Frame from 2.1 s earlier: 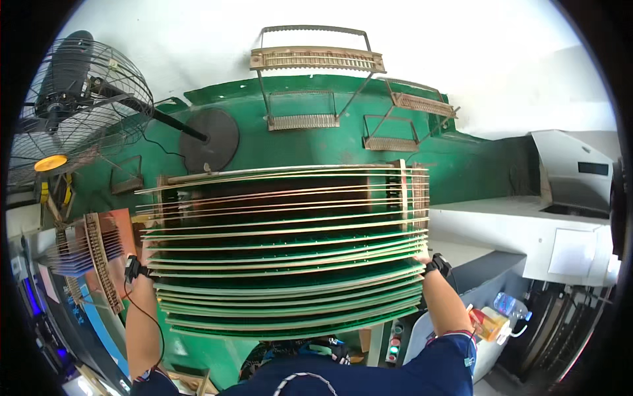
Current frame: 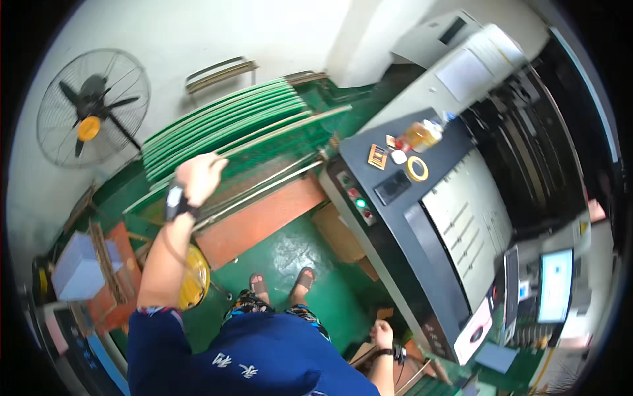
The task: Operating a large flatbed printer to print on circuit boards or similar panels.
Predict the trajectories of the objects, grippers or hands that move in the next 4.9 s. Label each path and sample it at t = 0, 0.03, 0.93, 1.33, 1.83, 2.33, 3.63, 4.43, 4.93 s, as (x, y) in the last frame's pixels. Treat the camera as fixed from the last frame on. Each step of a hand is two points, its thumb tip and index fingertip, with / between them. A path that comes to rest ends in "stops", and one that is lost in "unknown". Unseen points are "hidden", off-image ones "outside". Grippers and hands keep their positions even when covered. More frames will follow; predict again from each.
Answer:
large green circuit board: (252, 163) (265, 156) (392, 323) (449, 282) (481, 261) (477, 223) (470, 199) stops
left hand: (227, 160)/(222, 163) (225, 158)/(219, 160) (442, 297)/(454, 296) (481, 235)/(496, 234) (434, 256)/(431, 267) (440, 218)/(437, 222) (439, 223)/(441, 215) (400, 266)/(404, 253) (243, 358)/(238, 354)
right hand: (377, 324)/(376, 324) (377, 322)/(375, 322) (384, 357)/(371, 359) (462, 353)/(456, 347) (485, 316)/(480, 315) (488, 273)/(483, 271) (446, 276)/(452, 269) (440, 309)/(442, 305) (455, 283)/(455, 281)

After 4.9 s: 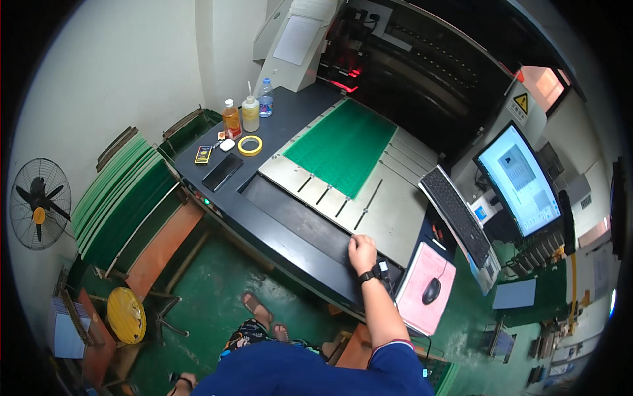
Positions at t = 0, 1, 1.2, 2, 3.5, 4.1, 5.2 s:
left hand: (198, 383)/(195, 381) (189, 328)/(191, 327) (210, 309)/(211, 312) (217, 391)/(220, 392) (241, 395)/(244, 393) unknown
right hand: (353, 240)/(354, 238) (377, 177)/(382, 169) (378, 177)/(381, 172) (259, 234)/(260, 222) (121, 389)/(122, 389) unknown

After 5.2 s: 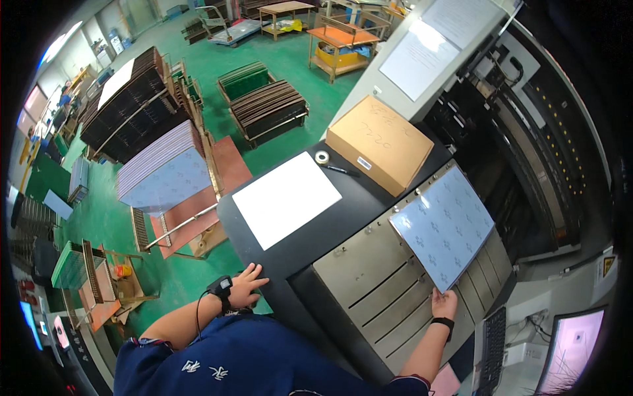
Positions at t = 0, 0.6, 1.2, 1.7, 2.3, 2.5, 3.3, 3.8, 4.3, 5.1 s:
light blue panel with printed markings: (444, 226) (456, 230) (130, 198) (133, 179) (150, 179) (157, 180) (174, 186) stops
left hand: (258, 297)/(266, 281) (201, 265)/(206, 260) (103, 197)/(114, 190) (98, 198)/(106, 199) (107, 200)/(114, 198) (110, 191)/(116, 190) (128, 187)/(122, 187) (129, 187)/(123, 188) (132, 183)/(126, 183) (152, 197)/(143, 191)
right hand: (447, 289)/(444, 288) (469, 343)/(483, 339) (154, 178)/(160, 177) (162, 139)/(168, 145) (196, 125)/(193, 137) (206, 127)/(205, 136) (205, 136)/(215, 134) (209, 137)/(217, 139) (232, 250)/(235, 251) (297, 380)/(296, 378)

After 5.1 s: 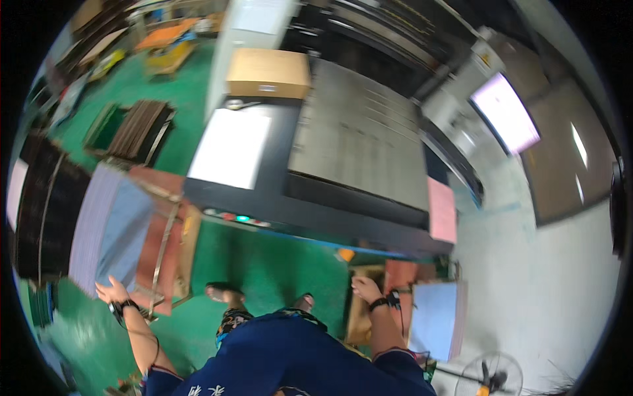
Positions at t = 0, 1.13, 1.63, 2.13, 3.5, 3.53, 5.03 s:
light blue perforated panel: (432, 319) (451, 319) (467, 315) (501, 295) (344, 90) (343, 90) (354, 98)
white sheet of paper: (230, 148) (230, 148) (230, 148) (230, 148) (230, 148) (230, 148) (234, 183)
left hand: (113, 272)/(101, 276) (253, 283)/(248, 281) (300, 249)/(294, 245) (432, 284)/(437, 269) (338, 148)/(338, 137) (338, 148)/(337, 137) (232, 218)/(226, 219)
right hand: (357, 282)/(355, 283) (437, 335)/(444, 334) (470, 338)/(469, 339) (475, 285)/(476, 285) (367, 153)/(371, 143) (367, 152)/(371, 142) (390, 235)/(390, 227)

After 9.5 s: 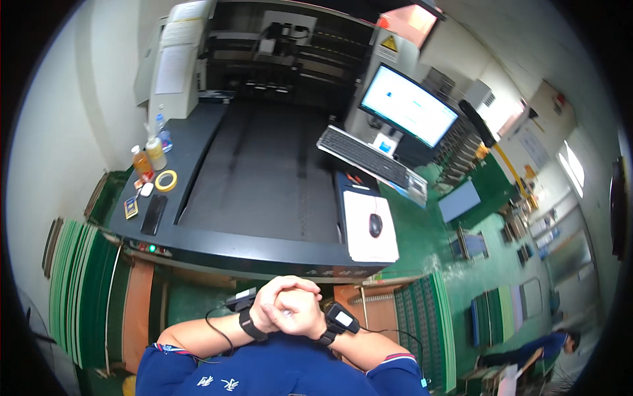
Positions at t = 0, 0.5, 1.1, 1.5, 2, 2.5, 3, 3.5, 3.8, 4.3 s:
white sheet of paper: (288, 312) (289, 290) (298, 299) (291, 301) (283, 304) hidden hidden hidden hidden hidden
left hand: (290, 280)/(313, 287) (269, 245)/(298, 245) (275, 261)/(309, 258) (291, 316)/(318, 315) (280, 253)/(312, 270) (277, 269)/(290, 249) (281, 269)/(312, 274) (289, 313)/(314, 321) (282, 259)/(310, 276) (273, 270)/(297, 251)
right hand: (268, 310)/(265, 298) (291, 290)/(294, 263) (297, 289)/(293, 295) (273, 330)/(274, 316) (288, 296)/(284, 279) (284, 286)/(282, 276) (291, 298)/(294, 304) (270, 333)/(277, 335) (278, 300)/(281, 299) (292, 278)/(293, 268)

